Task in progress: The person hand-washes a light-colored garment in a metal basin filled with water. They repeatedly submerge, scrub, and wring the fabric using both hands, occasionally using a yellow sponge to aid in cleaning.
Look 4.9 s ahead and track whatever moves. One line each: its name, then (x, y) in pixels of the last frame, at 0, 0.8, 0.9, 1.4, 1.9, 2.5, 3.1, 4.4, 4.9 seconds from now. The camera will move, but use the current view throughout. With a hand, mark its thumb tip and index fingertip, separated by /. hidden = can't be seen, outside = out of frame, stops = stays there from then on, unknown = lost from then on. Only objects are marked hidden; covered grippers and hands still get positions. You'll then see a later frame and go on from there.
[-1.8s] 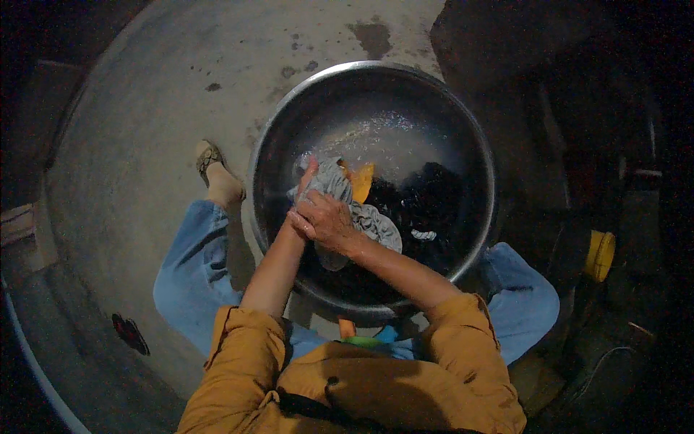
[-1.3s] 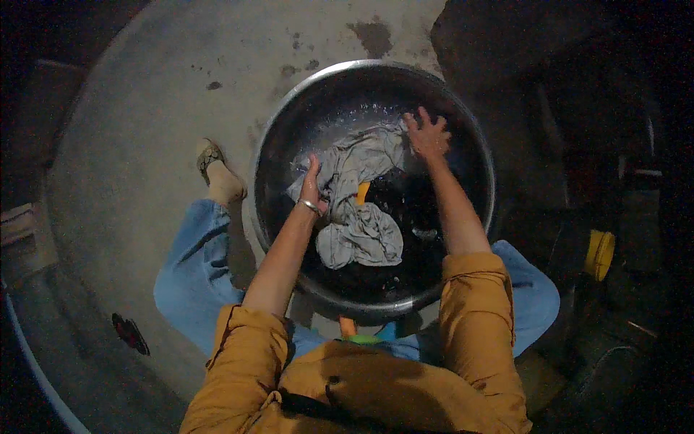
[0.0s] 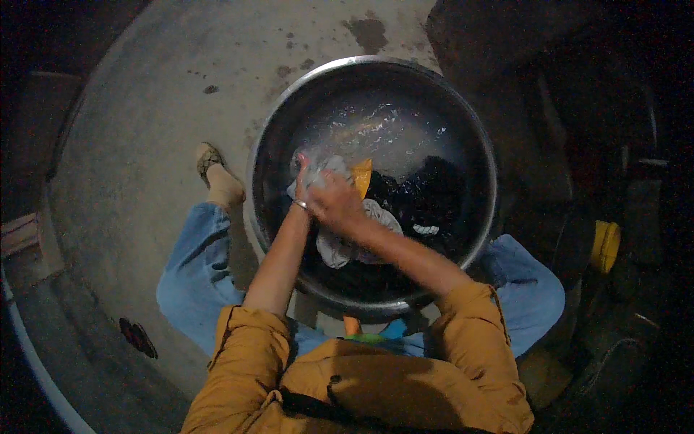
light grey garment with yellow patch: (342, 206) (352, 197) (343, 199) (353, 185) (340, 201) (352, 196) (357, 190) (378, 215) (383, 211)
left hand: (303, 156)/(332, 156) (312, 150)/(328, 159) (302, 155)/(337, 154) (308, 149)/(335, 150) (298, 156)/(326, 155) (314, 148)/(337, 152) (350, 147)/(368, 151) (341, 199)/(334, 179) (357, 208)/(370, 178)
right hand: (311, 197)/(317, 188) (360, 146)/(368, 137) (308, 210)/(310, 200) (392, 115)/(405, 104) (302, 215)/(309, 210) (382, 132)/(387, 125) (372, 125)/(375, 124) (380, 156)/(372, 150) (406, 173)/(388, 160)

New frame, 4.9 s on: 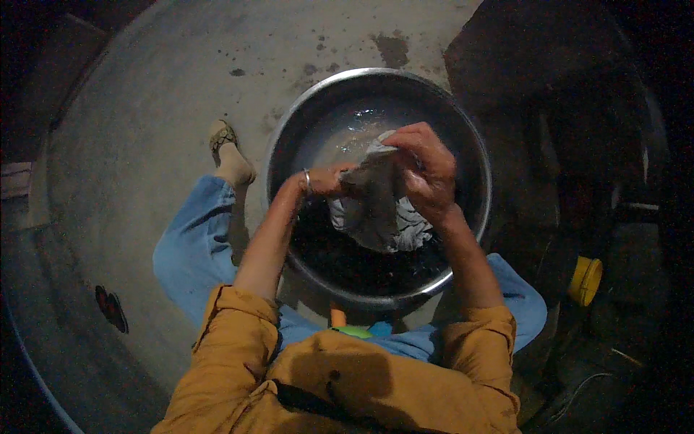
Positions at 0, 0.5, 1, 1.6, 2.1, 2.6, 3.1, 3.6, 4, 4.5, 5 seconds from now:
light grey garment with yellow patch: (377, 201) (422, 186) (374, 191) (360, 192) (364, 201) (374, 202) (386, 191) (389, 199) (384, 193) (391, 201) (385, 195)
left hand: (352, 201)/(367, 177) (385, 177)/(403, 183) (362, 180)/(364, 170) (307, 145)/(338, 146) (355, 146)/(373, 146) (336, 145)/(355, 153) (362, 152)/(380, 160) (333, 149)/(358, 159) (362, 147)/(378, 156) (332, 147)/(359, 155) (364, 157)/(372, 167)
right hand: (405, 160)/(392, 145) (480, 179)/(513, 145) (426, 156)/(438, 141) (387, 138)/(398, 136) (354, 136)/(364, 142) (377, 150)/(379, 142) (394, 124)/(397, 119) (336, 188)/(341, 186) (397, 126)/(400, 125) (328, 188)/(333, 183) (410, 150)/(415, 132)

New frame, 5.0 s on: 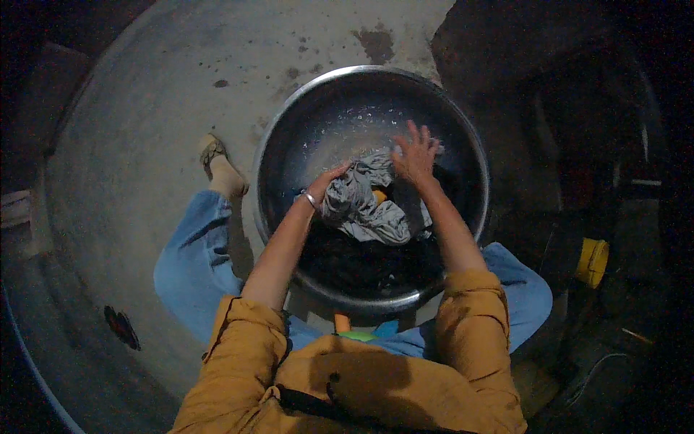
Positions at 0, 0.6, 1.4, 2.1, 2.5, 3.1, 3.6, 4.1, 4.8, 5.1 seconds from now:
light grey garment with yellow patch: (369, 197) (344, 203) (351, 231) (361, 190) (358, 187) (350, 204) (364, 194) (360, 200) (367, 201) (360, 197)
left hand: (345, 163)/(355, 170) (333, 178)/(330, 176) (326, 212)/(330, 196) (322, 200)/(309, 180) (323, 190)/(318, 183) (333, 184)/(335, 169) (315, 163)/(299, 153) (315, 153)/(313, 152) (332, 148)/(349, 147) (311, 151)/(335, 150)
right hand: (393, 151)/(397, 133) (377, 203)/(377, 187) (346, 224)/(348, 211) (368, 209)/(383, 182) (366, 245)/(361, 220) (359, 177)/(362, 164) (399, 152)/(412, 134) (377, 144)/(391, 139) (386, 134)/(404, 125) (353, 153)/(364, 142)

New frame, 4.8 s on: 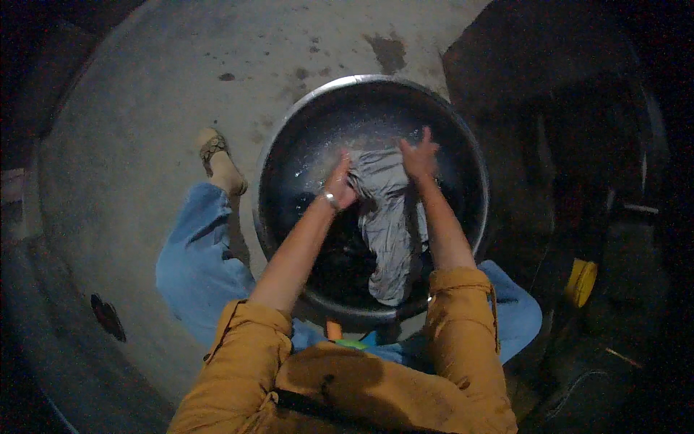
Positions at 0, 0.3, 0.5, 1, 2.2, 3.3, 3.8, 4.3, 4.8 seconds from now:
light grey garment with yellow patch: (385, 212) (376, 208) (376, 216) (373, 204) (367, 217) (386, 222) (376, 234) (426, 341) (411, 266)
left hand: (350, 151)/(367, 152) (325, 154)/(350, 156) (321, 153)/(346, 159) (330, 165)/(339, 167) (301, 172)/(315, 165) (311, 174)/(328, 178) (361, 194)/(354, 175) (381, 278)/(387, 242) (365, 238)/(366, 226)
right hand: (405, 139)/(423, 132) (369, 159)/(379, 149) (314, 204)/(318, 190) (385, 152)/(406, 139) (288, 187)/(292, 167) (297, 203)/(302, 194) (345, 200)/(339, 161) (423, 322)/(423, 283) (486, 294)/(489, 267)

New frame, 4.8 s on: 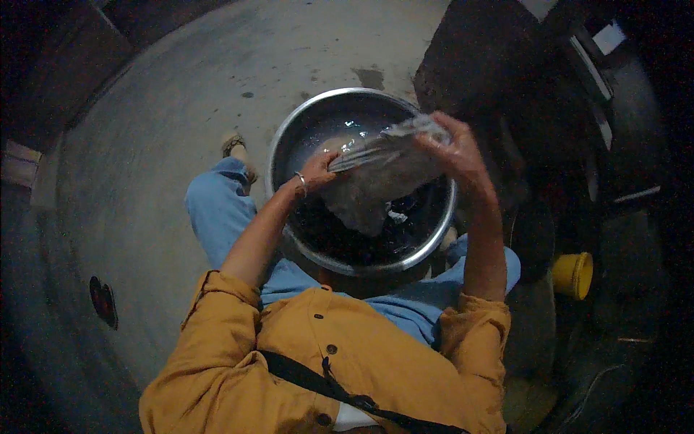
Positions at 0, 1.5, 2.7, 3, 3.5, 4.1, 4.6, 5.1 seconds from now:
light grey garment with yellow patch: (374, 174) (359, 187) (364, 173) (371, 165) (353, 182) (349, 188) (357, 183) (356, 176)
left hand: (341, 177)/(342, 170) (333, 156)/(328, 151) (349, 166)/(353, 158) (356, 164)/(363, 161) (332, 175)/(319, 160) (327, 151)/(329, 149) (349, 146)/(362, 153) (318, 144)/(335, 150)
right hand: (418, 140)/(418, 131) (371, 143)/(380, 145) (393, 174)/(394, 169) (413, 158)/(416, 152) (385, 160)/(398, 144) (363, 153)/(368, 156) (362, 142)/(369, 140) (322, 165)/(328, 165)

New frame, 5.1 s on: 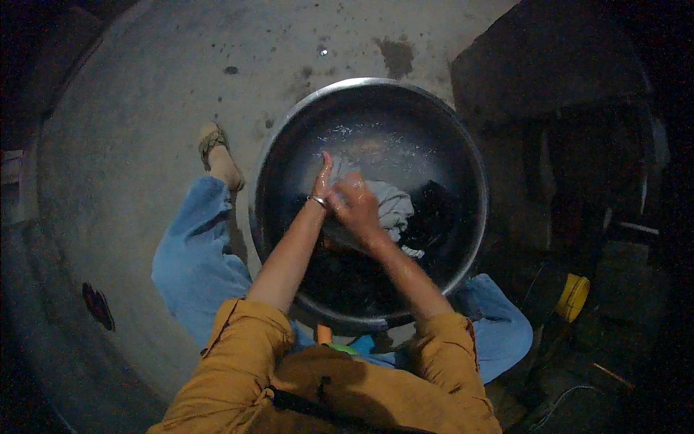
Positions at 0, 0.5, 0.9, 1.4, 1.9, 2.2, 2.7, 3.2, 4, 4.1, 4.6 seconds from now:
light grey garment with yellow patch: (374, 204) (380, 194) (368, 203) (369, 194) (360, 205) (371, 193) (365, 202) (368, 194) (387, 206) (387, 209) (415, 147)
left hand: (326, 153)/(348, 157) (336, 155)/(355, 160) (325, 152)/(352, 157) (330, 155)/(352, 160) (343, 159)/(362, 163) (332, 155)/(351, 160) (336, 154)/(358, 163) (328, 151)/(345, 153) (391, 198)/(373, 177) (362, 213)/(354, 188) (362, 132)/(367, 101)
right hand: (331, 194)/(339, 191) (424, 145)/(436, 140) (318, 204)/(328, 198) (403, 147)/(415, 148) (338, 180)/(345, 178) (413, 140)/(430, 141) (316, 211)/(323, 196) (403, 142)/(422, 138) (432, 168)/(429, 176) (440, 184)/(438, 194) (515, 124)/(502, 131)

